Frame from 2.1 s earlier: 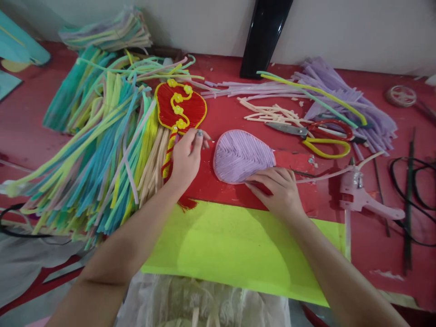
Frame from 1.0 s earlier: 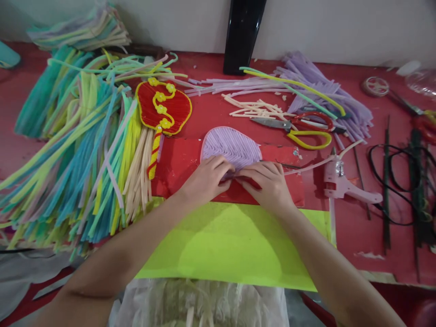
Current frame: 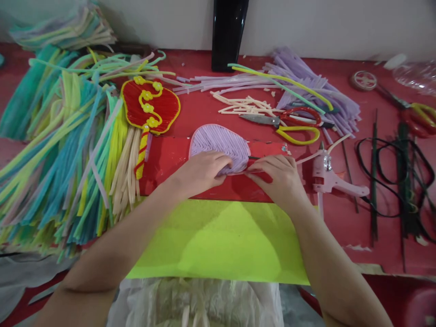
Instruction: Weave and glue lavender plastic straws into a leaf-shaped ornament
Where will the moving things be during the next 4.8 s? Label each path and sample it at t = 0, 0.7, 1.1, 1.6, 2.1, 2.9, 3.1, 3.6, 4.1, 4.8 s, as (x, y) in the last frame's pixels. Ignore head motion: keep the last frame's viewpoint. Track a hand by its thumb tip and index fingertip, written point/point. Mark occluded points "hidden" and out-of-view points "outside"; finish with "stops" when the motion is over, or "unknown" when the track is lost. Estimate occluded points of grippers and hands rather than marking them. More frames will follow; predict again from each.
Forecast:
lavender woven leaf ornament: (219, 148) (219, 148) (219, 148) (219, 148) (219, 148) (221, 149) (222, 143) (222, 140) (225, 139) (218, 147)
pale pink pipe cleaner: (269, 169) (269, 169) (268, 169) (267, 168) (265, 169) (267, 169) (268, 169) (264, 170) (268, 169) (257, 182)
left hand: (223, 174)/(231, 169) (223, 173)/(230, 170) (223, 174)/(230, 170) (222, 175)/(230, 169) (222, 174)/(230, 169) (194, 142)/(193, 141) (198, 140)/(198, 130) (204, 144)/(201, 125) (207, 141)/(203, 124) (199, 146)/(200, 128)
right hand: (249, 173)/(249, 171) (249, 174)/(249, 173) (249, 173)/(248, 173) (245, 175)/(243, 164) (243, 173)/(240, 169) (245, 173)/(241, 169) (245, 173)/(242, 169) (251, 172)/(251, 167) (272, 167)/(267, 156) (271, 177)/(266, 175)

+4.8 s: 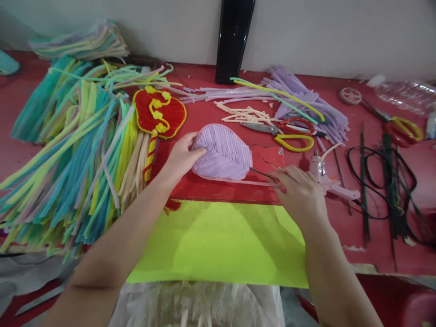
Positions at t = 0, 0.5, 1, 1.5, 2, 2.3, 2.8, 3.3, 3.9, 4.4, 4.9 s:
pale pink pipe cleaner: (260, 183) (249, 197) (249, 199) (226, 186) stops
pink hot glue gun: (324, 181) (324, 181) (324, 181) (324, 181) (342, 176) (287, 198) (255, 203) (245, 218) (241, 215) stops
left hand: (205, 151)/(206, 134) (201, 151)/(201, 129) (202, 149)/(202, 128) (215, 171)/(219, 168) (220, 180)/(221, 169) (213, 171)/(220, 169) (213, 171)/(221, 169) (214, 173)/(220, 170) stops
right hand: (271, 179)/(267, 178) (255, 200)/(254, 190) (260, 195)/(259, 193) (329, 193)/(334, 175) (340, 191)/(341, 177) (297, 215)/(289, 197) (268, 218)/(256, 201) (264, 228)/(248, 210) (261, 223)/(244, 207) stops

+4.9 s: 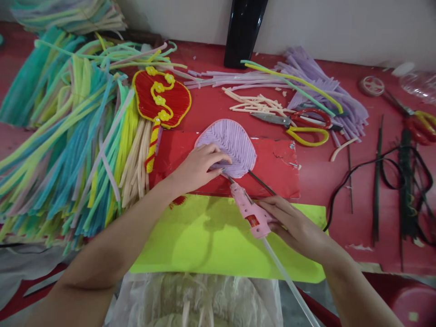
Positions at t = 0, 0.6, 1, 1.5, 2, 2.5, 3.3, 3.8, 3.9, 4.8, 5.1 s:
pink hot glue gun: (251, 212) (251, 211) (249, 210) (253, 211) (255, 213) (258, 214) (261, 213) (263, 214) (263, 214) (267, 213) (266, 211)
right hand: (268, 219)/(251, 202) (268, 219)/(252, 202) (267, 218)/(251, 201) (270, 219)/(253, 202) (272, 221)/(256, 205) (273, 224)/(259, 207) (275, 225)/(261, 207) (276, 224)/(263, 208) (277, 224)/(263, 208) (279, 224)/(267, 209) (278, 223)/(267, 207)

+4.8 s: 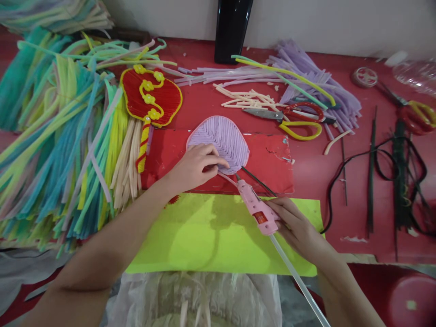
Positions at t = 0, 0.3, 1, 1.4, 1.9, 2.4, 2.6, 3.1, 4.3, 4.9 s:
pale pink pipe cleaner: (232, 182) (232, 182) (232, 182) (232, 182) (232, 182) (232, 182) (232, 182) (248, 196) (254, 184) (259, 172)
pink hot glue gun: (258, 208) (258, 206) (260, 203) (272, 201) (326, 165) stops
left hand: (216, 166)/(227, 167) (217, 165)/(227, 167) (217, 165)/(227, 167) (217, 165)/(227, 167) (215, 167)/(226, 168) (215, 167)/(226, 169) (217, 168)/(227, 169) (219, 175)/(226, 169) stops
right hand: (272, 219)/(260, 204) (272, 218)/(260, 203) (271, 217)/(262, 199) (281, 217)/(272, 199) (334, 179)/(332, 162) (334, 180)/(332, 168) (266, 206)/(265, 201) (259, 203)/(255, 201) (267, 190)/(264, 186) (266, 178)/(260, 175)

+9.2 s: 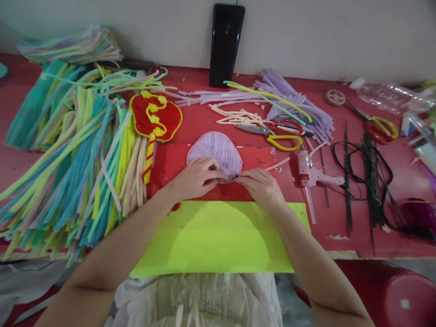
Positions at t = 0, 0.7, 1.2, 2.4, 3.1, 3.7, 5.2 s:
left hand: (216, 179)/(228, 179) (215, 178)/(227, 178) (215, 179)/(226, 179) (217, 183)/(227, 179) (201, 166)/(213, 165) (171, 144)/(175, 138) (213, 160)/(217, 143)

